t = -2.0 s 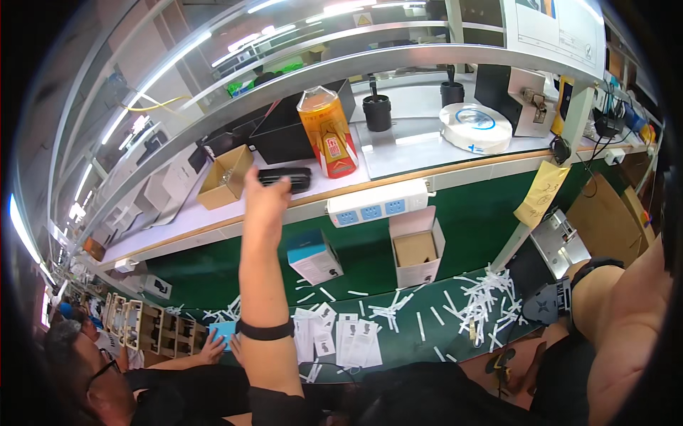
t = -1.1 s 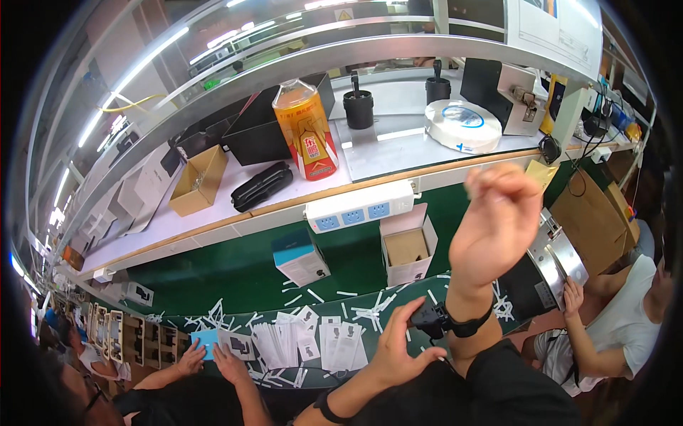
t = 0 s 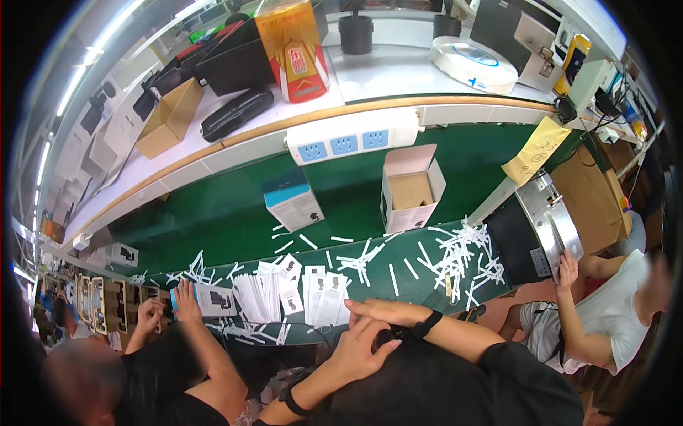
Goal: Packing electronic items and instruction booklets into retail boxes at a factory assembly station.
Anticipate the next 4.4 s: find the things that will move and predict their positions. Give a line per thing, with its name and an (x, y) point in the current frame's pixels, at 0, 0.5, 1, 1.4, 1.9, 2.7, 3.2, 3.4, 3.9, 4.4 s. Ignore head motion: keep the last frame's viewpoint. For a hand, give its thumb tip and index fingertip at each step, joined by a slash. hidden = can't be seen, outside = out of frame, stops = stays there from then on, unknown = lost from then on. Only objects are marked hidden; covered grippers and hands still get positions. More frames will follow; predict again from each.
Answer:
left hand: (398, 340)/(389, 325) (402, 350)/(393, 331) (406, 359)/(395, 338) (405, 356)/(401, 330) (364, 309)/(369, 299) (219, 117)/(213, 103) (176, 132)/(174, 116) (246, 266)/(246, 255) (314, 279)/(312, 272) (164, 285)/(152, 274)
right hand: (349, 296)/(356, 321) (356, 315)/(379, 335) (358, 318)/(380, 338) (359, 322)/(378, 340) (359, 314)/(373, 337) (364, 297)/(373, 314) (362, 306)/(372, 321) (369, 311)/(377, 324) (369, 304)/(376, 313) (323, 372)/(279, 337)

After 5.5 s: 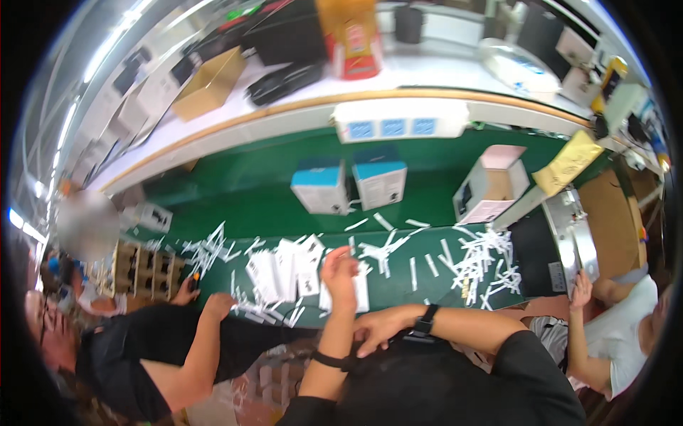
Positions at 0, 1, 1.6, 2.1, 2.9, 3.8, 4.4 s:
left hand: (346, 258)/(347, 248) (373, 273)/(377, 263) (361, 293)/(364, 284) (353, 300)/(357, 294) (470, 281)/(459, 259) (539, 213)/(536, 224) (486, 263)/(478, 255)
right hand: (356, 354)/(354, 349) (280, 141)/(264, 85) (246, 60)/(248, 57) (291, 67)/(289, 66) (509, 135)/(524, 131) (541, 145)/(542, 136) (465, 150)/(457, 150)

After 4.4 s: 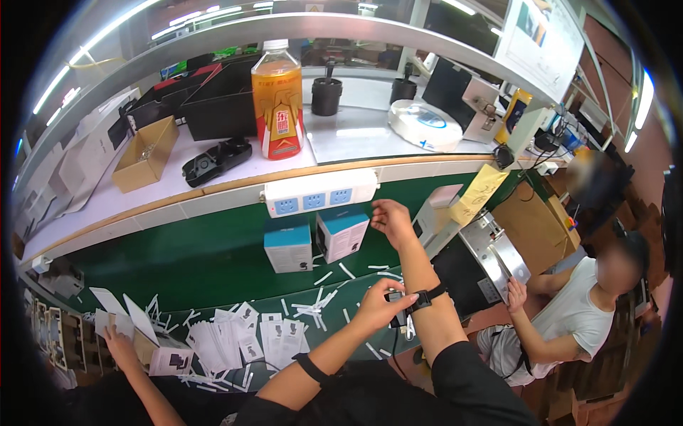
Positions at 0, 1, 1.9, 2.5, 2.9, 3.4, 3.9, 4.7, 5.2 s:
white retail box with blue lid: (435, 216) (411, 231) (378, 288) (369, 302) (381, 298) (369, 299) (364, 301) (362, 307) (363, 308)
small utility knife: hidden hidden (406, 321) hidden hidden hidden hidden (405, 294) (403, 288)
left hand: (417, 298)/(408, 293) (306, 350)/(303, 347) (276, 396)/(273, 392) (309, 388)/(309, 380) (347, 368)/(352, 354) (380, 317)/(384, 300) (359, 330)/(354, 317) (381, 328)/(381, 306) (381, 326)/(382, 305)
right hand: (381, 203)/(373, 204) (431, 221)/(437, 216) (335, 330)/(343, 311) (389, 328)/(401, 322) (427, 302)/(430, 302) (402, 291)/(413, 281) (383, 311)/(379, 303) (405, 295)/(406, 293) (403, 291)/(403, 288)

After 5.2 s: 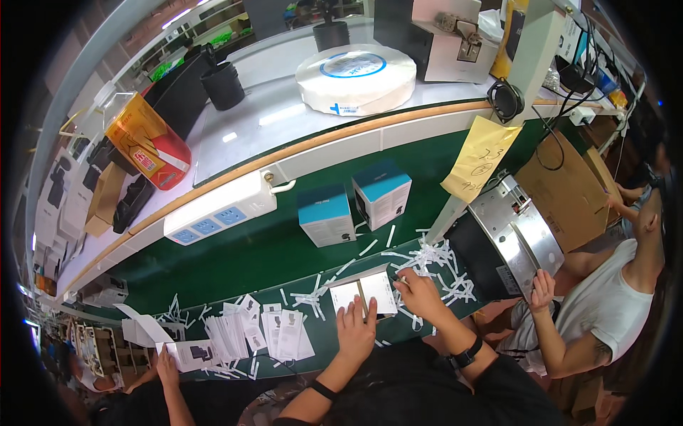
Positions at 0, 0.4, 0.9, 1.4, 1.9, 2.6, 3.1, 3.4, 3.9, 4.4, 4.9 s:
white retail box with blue lid: (363, 295) (364, 294) (365, 292) (366, 290) (371, 286) (373, 288) (375, 287) (364, 293) (352, 304) stops
small utility knife: (397, 279) (401, 286) (398, 285) hidden hidden (355, 296) (404, 288) (421, 252) (389, 285) (355, 317) (366, 327)
left hand: (375, 320)/(373, 299) (377, 321)/(376, 300) (376, 320)/(375, 299) (375, 319)/(375, 299) (380, 323)/(374, 309) (384, 320)/(382, 306) (369, 324)/(373, 305) (358, 326)/(364, 308) (354, 325)/(350, 309) (352, 331)/(347, 315) (350, 333)/(348, 314)
right hand: (397, 282)/(399, 279) (400, 284)/(402, 282) (396, 284)/(403, 284) (387, 297)/(398, 294) (348, 293)/(357, 285) (345, 302)/(355, 293) (398, 302)/(408, 291) (419, 260)/(420, 253) (357, 324)/(354, 308) (354, 319)/(356, 313) (359, 339)/(363, 326)

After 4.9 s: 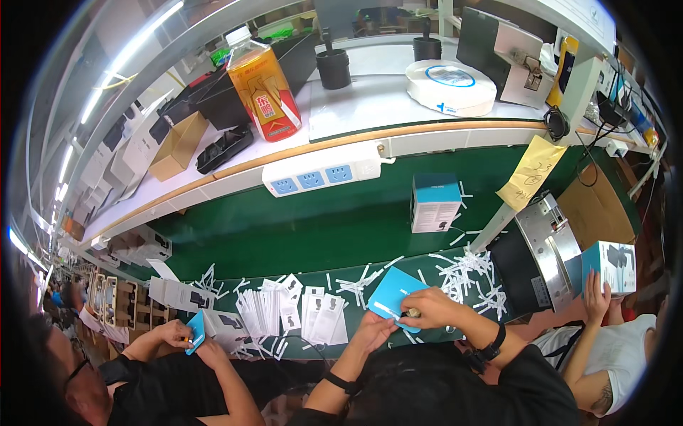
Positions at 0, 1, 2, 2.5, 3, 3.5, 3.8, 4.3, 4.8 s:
white retail box with blue lid: (397, 297) (402, 292) (404, 300) (407, 290) (408, 286) (411, 271) (395, 213) (384, 197) (384, 197)
small utility knife: (412, 313) hidden hidden hidden (427, 311) (463, 303) (458, 322) (474, 321) (406, 341)
left hand: (392, 320)/(393, 301) (377, 319)/(377, 294) (380, 320)/(385, 304) (397, 318)/(403, 301) (407, 311)/(407, 297) (402, 292)/(403, 246) (386, 238)/(383, 195) (381, 328)/(383, 318) outside
right hand: (403, 324)/(408, 312) (411, 316)/(408, 300) (418, 324)/(412, 313) (422, 319)/(416, 306) (435, 312)/(419, 301) (451, 300)/(449, 294) (454, 325)/(450, 320) (469, 321)/(468, 318) (409, 344)/(402, 344)

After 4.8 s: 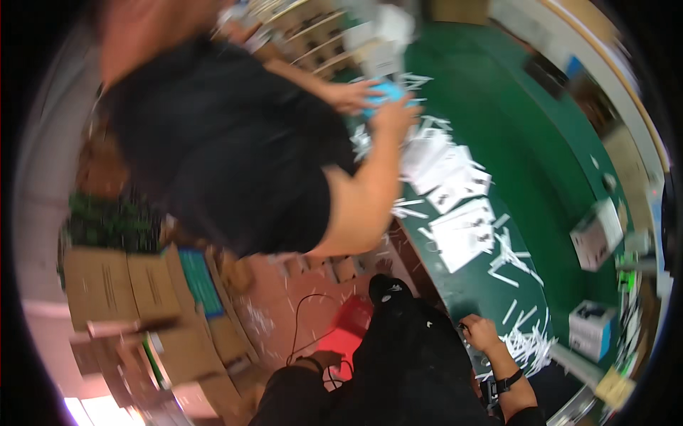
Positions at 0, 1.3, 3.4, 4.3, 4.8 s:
white retail box with blue lid: (386, 104) (386, 104) (386, 104) (527, 146) (548, 183)
small utility knife: (465, 328) (456, 303) (456, 302) hidden hidden
left hand: (342, 363)/(342, 360) (329, 296)/(325, 290) (357, 252)/(352, 239) (518, 163)/(512, 121) (527, 194)/(537, 148)
right hand: (463, 333)/(461, 326) (452, 313)/(453, 302) (451, 302)/(454, 294) (478, 302)/(479, 291) (539, 237)/(572, 229)

